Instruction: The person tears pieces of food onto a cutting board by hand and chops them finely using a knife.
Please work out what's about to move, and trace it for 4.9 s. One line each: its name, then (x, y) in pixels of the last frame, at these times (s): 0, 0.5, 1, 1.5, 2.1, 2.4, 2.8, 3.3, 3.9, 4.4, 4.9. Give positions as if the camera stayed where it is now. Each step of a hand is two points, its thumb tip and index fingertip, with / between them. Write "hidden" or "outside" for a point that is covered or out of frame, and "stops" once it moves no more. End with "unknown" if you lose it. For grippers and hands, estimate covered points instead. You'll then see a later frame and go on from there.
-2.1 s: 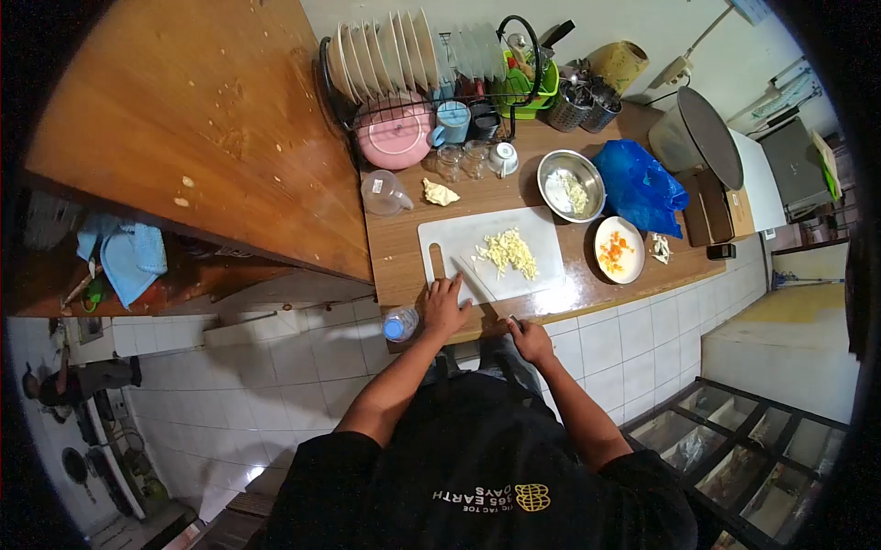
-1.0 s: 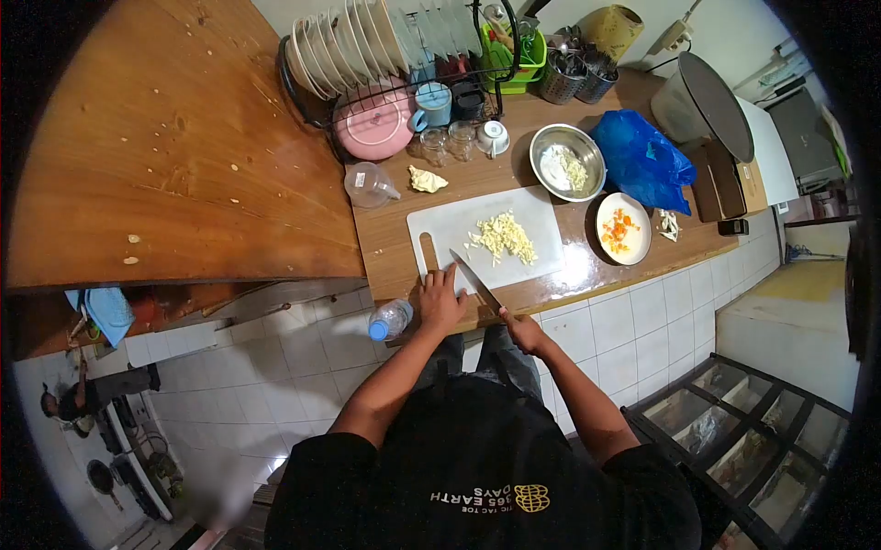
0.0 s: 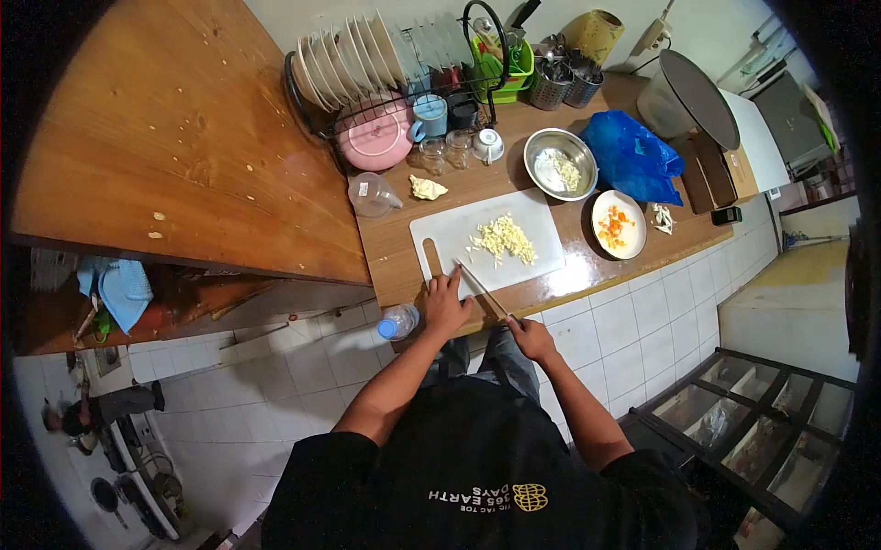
kitchen knife with black handle: (489, 297) (486, 296) (486, 290) (501, 300) (492, 305) (506, 317) (490, 306) (504, 278) (502, 285) (527, 276) (547, 240)
left hand: (469, 297)/(457, 262) (469, 296)/(457, 264) (468, 296)/(457, 265) (467, 309)/(460, 276) (467, 321)/(466, 287) (466, 323)/(466, 290) (469, 317)/(463, 288) (471, 321)/(464, 288) (480, 277)/(476, 275) (472, 213)/(457, 205) (444, 197)/(441, 187)
right hand: (506, 315)/(518, 328) (503, 315)/(515, 326) (503, 311)/(517, 318) (517, 321)/(531, 333) (513, 325)/(526, 334) (526, 324)/(537, 350) (520, 322)/(530, 330) (522, 301)/(532, 309) (527, 301)/(537, 312) (550, 291)/(555, 294) (566, 264)/(576, 265)

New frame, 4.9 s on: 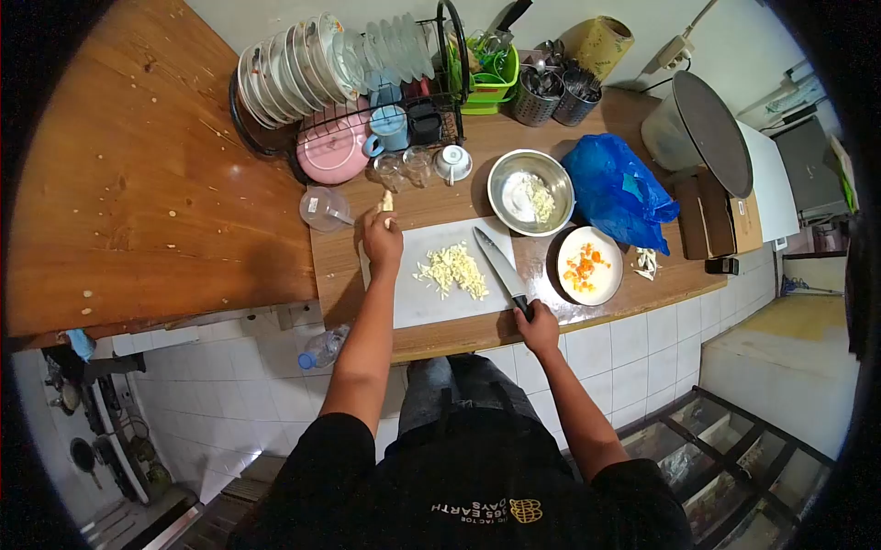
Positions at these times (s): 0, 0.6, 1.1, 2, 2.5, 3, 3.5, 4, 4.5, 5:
pale cabbage chunk: (387, 205) (444, 286) (437, 289) (427, 307) (435, 296) (442, 296) (436, 298) (440, 301) (430, 295) (427, 300)
left hand: (393, 220)/(392, 210) (434, 288)/(432, 275) (429, 292)/(429, 289) (428, 292)/(438, 295) (429, 294)/(425, 281) (437, 296)/(434, 285) (432, 301)/(429, 290) (438, 300)/(437, 291) (428, 289)/(432, 281) (414, 283)/(421, 280)
right hand: (518, 306)/(531, 307) (447, 282)/(447, 277) (442, 288)/(446, 286) (438, 297)/(449, 305) (441, 302)/(450, 296) (441, 299)/(454, 282) (433, 306)/(447, 288) (437, 304)/(448, 297) (444, 289)/(446, 279) (444, 284)/(437, 281)

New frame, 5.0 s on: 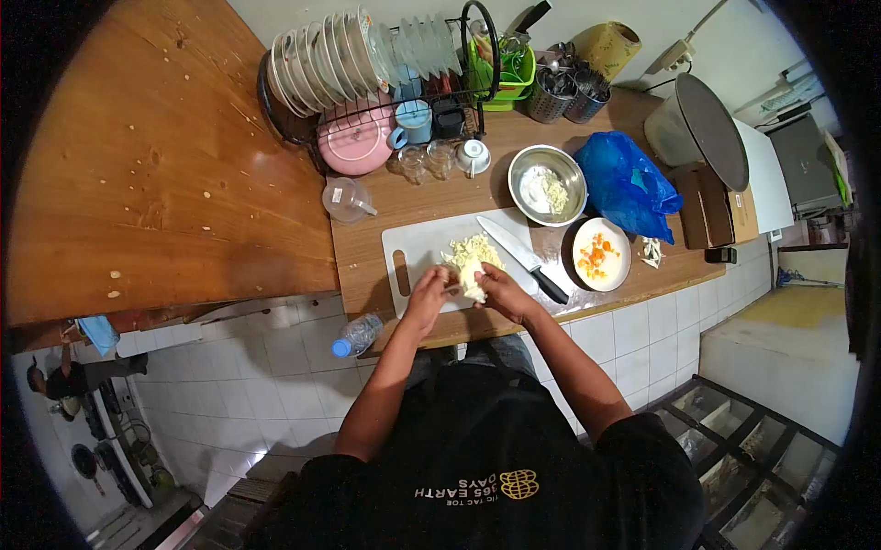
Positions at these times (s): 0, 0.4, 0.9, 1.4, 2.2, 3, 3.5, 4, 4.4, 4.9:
kitchen knife with black handle: (523, 258) (523, 258) (523, 258) (523, 258) (523, 258) (523, 258) (520, 254) (522, 258) (471, 310) (466, 309)
pale cabbage chunk: (471, 282) (488, 276) (478, 280) (477, 286) (478, 265) (446, 193) stops
small cabbage leaf piece: hidden hidden hidden hidden hidden (418, 263) (423, 278) (434, 282) (435, 292) (433, 294)
left hand: (443, 270)/(450, 267) (436, 258)/(440, 254) (471, 266)/(472, 263) (475, 262)/(467, 271) (457, 248)/(462, 249) (427, 258)/(419, 248) (431, 284)/(423, 262) (436, 287)/(432, 262) (439, 302)/(439, 290) (439, 308)/(441, 292)
right hand: (475, 270)/(466, 267) (492, 270)/(489, 262) (485, 274)/(476, 271) (480, 274)/(471, 275) (484, 261)/(489, 259) (487, 218)/(494, 210) (540, 289)/(551, 271) (538, 288)/(543, 280) (495, 338)/(500, 336) (489, 330)/(496, 329)

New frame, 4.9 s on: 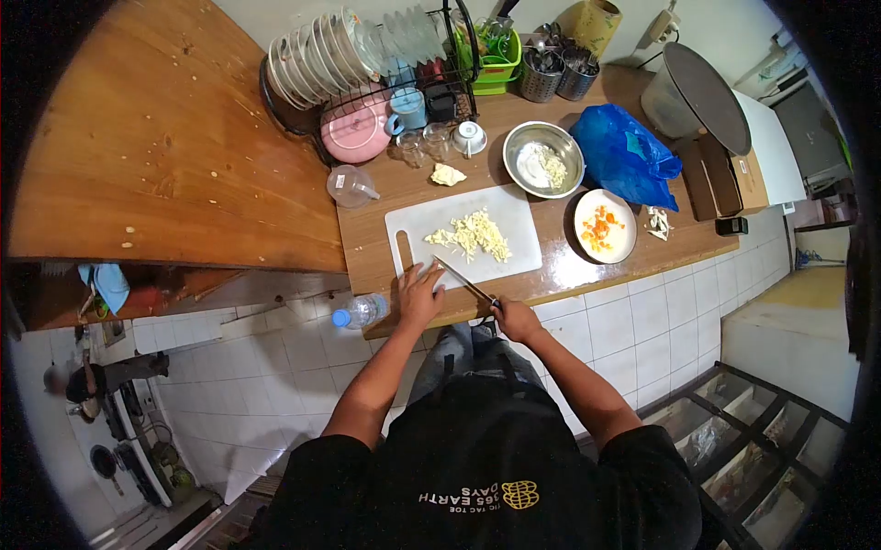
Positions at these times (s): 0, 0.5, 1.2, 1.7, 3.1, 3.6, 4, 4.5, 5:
kitchen knife with black handle: (471, 286) (476, 288) (470, 279) (474, 283) (468, 281) (465, 284) (484, 281) (492, 286) (484, 293)
right hand: (492, 304)/(500, 304) (499, 308)/(508, 308) (494, 294)/(502, 291) (498, 300)/(508, 299) (488, 297)/(499, 294) (488, 300)/(500, 297) (507, 300)/(517, 297) (510, 307)/(520, 307) (501, 316)/(511, 316)

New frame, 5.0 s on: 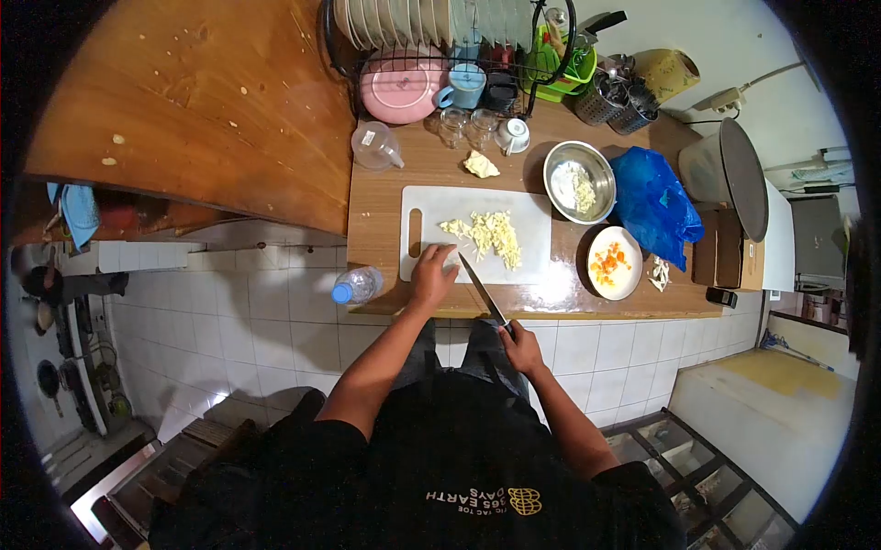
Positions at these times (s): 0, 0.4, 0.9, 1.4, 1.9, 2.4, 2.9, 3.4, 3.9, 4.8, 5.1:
kitchen knife with black handle: (486, 296) (487, 291) (489, 285) (487, 289) (491, 283) (495, 282) (500, 278) (494, 276) (489, 280) stops
small cabbage leaf piece: (450, 264) (455, 263) (462, 262) (459, 261) (464, 261) (461, 259) (467, 255) (461, 253) hidden hidden hidden
right hand: (499, 325)/(506, 325) (497, 317)/(507, 319) (501, 311)/(510, 316) (499, 316)/(509, 319) (499, 313)/(508, 315) (512, 311)/(521, 313) (515, 303)/(524, 303) (513, 298)/(522, 298) (505, 302)/(513, 303) (510, 307)/(519, 309) (510, 309)/(520, 311)

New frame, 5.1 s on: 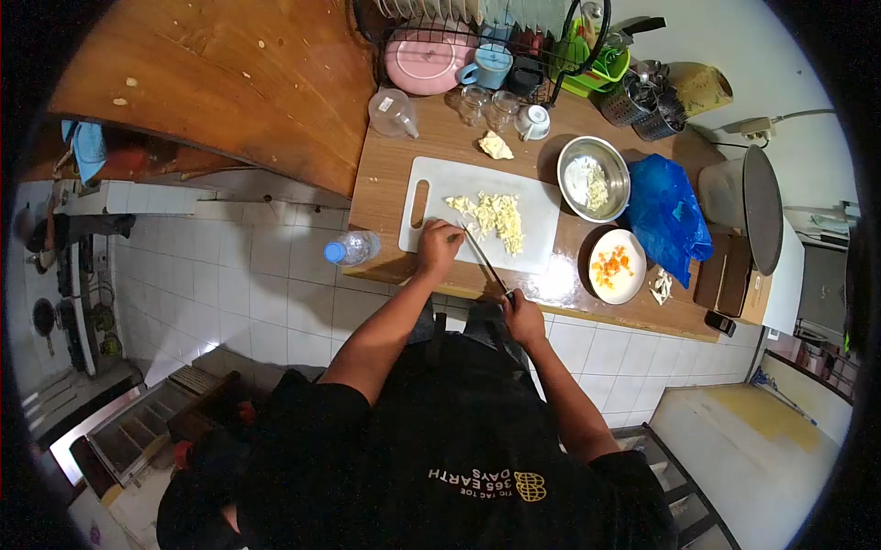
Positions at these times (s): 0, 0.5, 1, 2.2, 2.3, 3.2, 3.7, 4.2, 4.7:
kitchen knife with black handle: (490, 267) (490, 270) (489, 270) (509, 255) (506, 262) (490, 272) (493, 261) stops
right hand: (504, 294)/(513, 298) (502, 297)/(513, 299) (500, 296)/(510, 298) (524, 287)/(532, 291) (522, 292)/(530, 293) (502, 299)/(510, 301) (508, 293)/(515, 293) stops

